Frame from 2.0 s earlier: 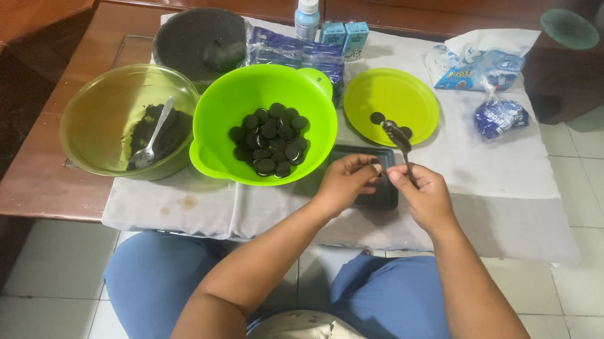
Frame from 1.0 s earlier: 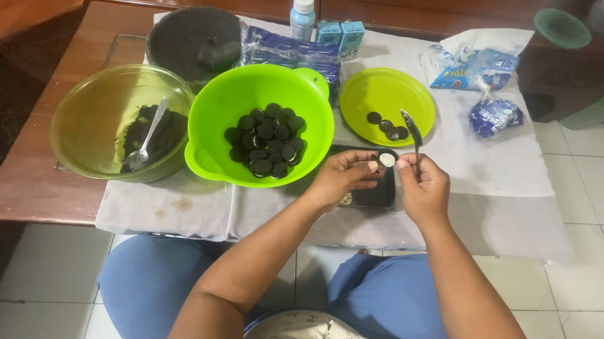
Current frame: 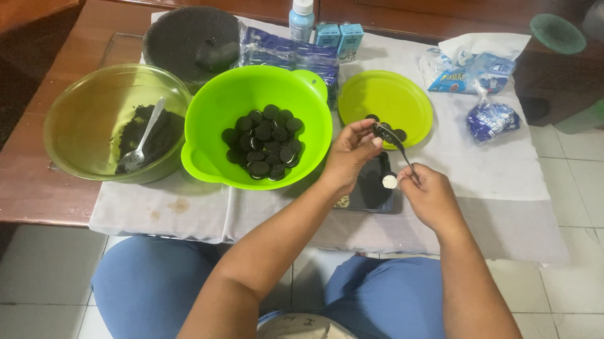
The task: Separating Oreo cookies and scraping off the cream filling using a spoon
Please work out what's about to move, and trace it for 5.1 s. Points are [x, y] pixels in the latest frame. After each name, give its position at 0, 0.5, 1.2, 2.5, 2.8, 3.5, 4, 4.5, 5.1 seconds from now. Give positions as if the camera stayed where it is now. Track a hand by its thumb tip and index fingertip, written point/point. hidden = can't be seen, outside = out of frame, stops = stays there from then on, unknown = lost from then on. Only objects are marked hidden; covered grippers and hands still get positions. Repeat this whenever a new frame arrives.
metal spoon: [402, 151] [428, 143] [409, 142] [383, 164] [382, 164] [388, 163] [388, 163] [388, 164] [412, 161]
Oreo cookie with cream: [390, 181] [404, 169] [385, 164] [359, 151] [360, 150] [371, 151] [374, 152] [373, 151] [380, 162]
plain Oreo wafer: [377, 130] [386, 122] [384, 127] stops
left hand: [381, 141]/[372, 121] [390, 130]/[384, 112] [383, 184]/[380, 150] [357, 148]/[360, 145] [357, 149]/[362, 147] [370, 157]/[370, 146] [373, 160]/[370, 145] [371, 154]/[368, 139] [377, 165]/[378, 147]
right hand: [403, 183]/[398, 183] [419, 170]/[414, 169] [394, 164]/[398, 168] [397, 188]/[385, 194] [396, 187]/[385, 195] [399, 186]/[385, 194] [397, 186]/[383, 195] [397, 187]/[381, 196] [414, 175]/[397, 179]

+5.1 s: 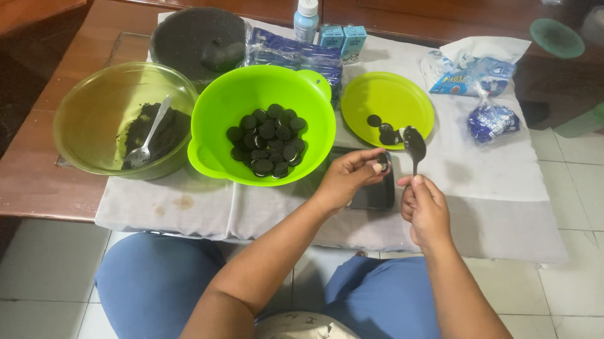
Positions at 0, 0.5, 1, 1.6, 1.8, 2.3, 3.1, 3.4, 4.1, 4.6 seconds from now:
metal spoon: [415, 162] [416, 141] [407, 118] [382, 162] [386, 160] [405, 155] [411, 152] [438, 145] [436, 145] [395, 156]
Oreo cookie with cream: [383, 163] [395, 156] [389, 138] hidden hidden hidden hidden hidden hidden hidden
Oreo cookie with cream: hidden hidden hidden hidden hidden [376, 169] [382, 169] [406, 160] [410, 156] [376, 173]
plain Oreo wafer: hidden hidden hidden hidden hidden hidden [372, 169] [376, 159] [376, 119] [376, 119]
left hand: [380, 166]/[381, 148] [384, 191]/[388, 153] [293, 135]/[297, 127] [301, 127]/[296, 118] [296, 127]/[296, 115] [376, 186]/[377, 157] [374, 185]/[375, 156] [379, 174]/[376, 147] [395, 160]/[397, 132] [377, 187]/[373, 160]
right hand: [416, 176]/[400, 180] [402, 159]/[403, 163] [398, 137]/[397, 136] [375, 185]/[373, 171] [376, 183]/[375, 170] [393, 174]/[387, 171] [397, 172]/[395, 172] [418, 165]/[415, 164] [418, 162]/[420, 168] [386, 176]/[384, 181]

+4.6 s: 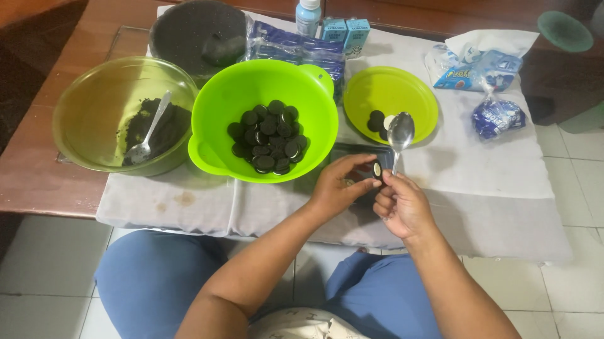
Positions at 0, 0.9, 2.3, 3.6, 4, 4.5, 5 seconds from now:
metal spoon: [396, 153] [382, 164] [387, 161] [375, 187] [377, 183] [387, 171] [414, 111]
Oreo cookie with cream: [377, 169] [364, 152] [381, 163] [333, 182] [337, 176] [352, 177] [399, 133]
left hand: [378, 184]/[373, 157] [366, 159]/[362, 147] [383, 174]/[378, 160] [341, 191]/[331, 173] [334, 179]/[335, 172] [348, 177]/[350, 174] [350, 170]/[353, 152]
right hand: [387, 173]/[385, 178] [397, 180]/[386, 189] [402, 177]/[392, 190] [388, 201]/[386, 199] [389, 197]/[383, 194] [391, 185]/[381, 183] [395, 135]/[397, 137]

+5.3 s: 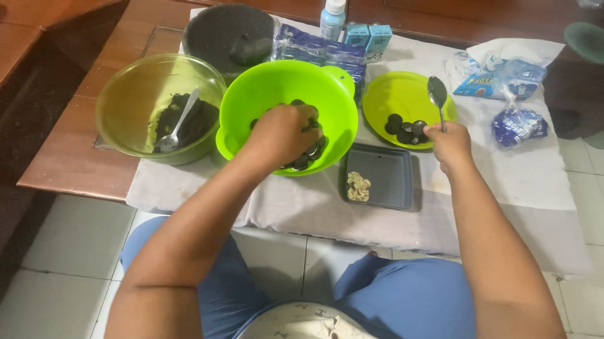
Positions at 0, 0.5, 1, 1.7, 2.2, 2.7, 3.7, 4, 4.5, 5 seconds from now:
metal spoon: [441, 108] [424, 131] [433, 161] [422, 169] [449, 164] [489, 151] [418, 164] [399, 186] [400, 182] [401, 180]
Oreo cookie with cream: hidden hidden [385, 143] [401, 164] [412, 165] [445, 155] [387, 170] [377, 168] [383, 171] [385, 171]
plain Oreo wafer: hidden hidden hidden hidden [397, 169] [407, 124] [396, 118] stops
left hand: [315, 137]/[313, 122] [302, 123]/[304, 123] [381, 151]/[375, 143] [400, 173]/[395, 154] [397, 175]/[398, 156] [406, 131]/[405, 114] [393, 184]/[386, 157] [382, 180]/[372, 159] [387, 183]/[381, 163] [389, 186]/[383, 164]
right hand: [428, 129]/[429, 129] [415, 149]/[416, 141] [406, 174]/[407, 163] [404, 179]/[406, 170] [423, 172]/[424, 167] [455, 160]/[456, 158] [423, 172]/[403, 176] [409, 204]/[395, 209] [409, 202]/[397, 205] [412, 201]/[398, 204]

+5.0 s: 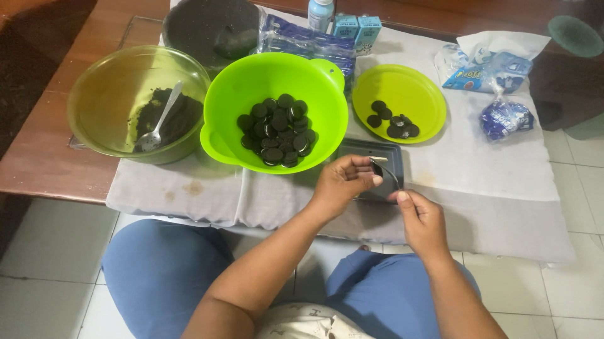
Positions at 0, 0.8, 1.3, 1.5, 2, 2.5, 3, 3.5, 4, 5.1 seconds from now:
metal spoon: [392, 176] [378, 184] [396, 183] [387, 188] [395, 186] [442, 165] [439, 165] [423, 164] stops
Oreo cookie with cream: [376, 168] [367, 173] [345, 188] [343, 185] [354, 171] [402, 123] hidden hidden hidden hidden
left hand: [380, 183]/[374, 160] [369, 186]/[365, 171] [351, 198]/[347, 180] [349, 196]/[345, 179] [346, 168]/[353, 163] [406, 134]/[401, 125] [387, 116]/[395, 113] [297, 104]/[295, 106] stops
right hand: [403, 197]/[389, 200] [391, 198]/[386, 218] [405, 197]/[398, 207] [397, 201]/[393, 206] [406, 200]/[400, 206] [442, 184]/[427, 187] [440, 183]/[427, 183] [428, 184]/[417, 185] stops

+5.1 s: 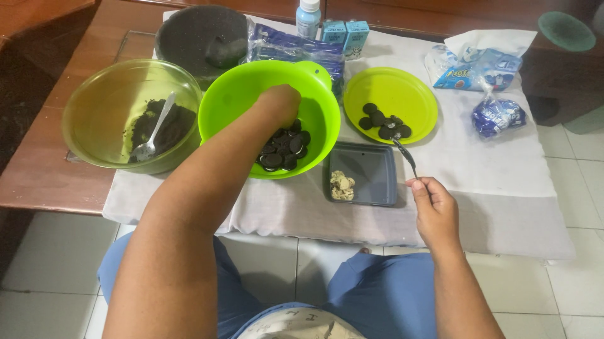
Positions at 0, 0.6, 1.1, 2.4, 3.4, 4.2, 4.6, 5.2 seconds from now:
metal spoon: [411, 162] [434, 145] [414, 155] [391, 162] [365, 190] [376, 187] [376, 186] [385, 184]
Oreo cookie with cream: hidden [388, 149] [380, 175] [349, 175] [344, 173] [359, 177] [359, 177] [355, 182]
left hand: [288, 112]/[286, 110] [394, 166]/[393, 136] [381, 193]/[381, 162] [355, 192]/[348, 166] [352, 187]/[341, 166] [364, 193]/[357, 171] [366, 193]/[360, 170] [359, 196]/[352, 178]
right hand: [417, 184]/[406, 186] [425, 161]/[403, 164] [390, 178]/[392, 177] [403, 177]/[389, 179] [384, 214]/[373, 215] [390, 207]/[377, 209] [391, 209]/[378, 210] [396, 196]/[389, 211]

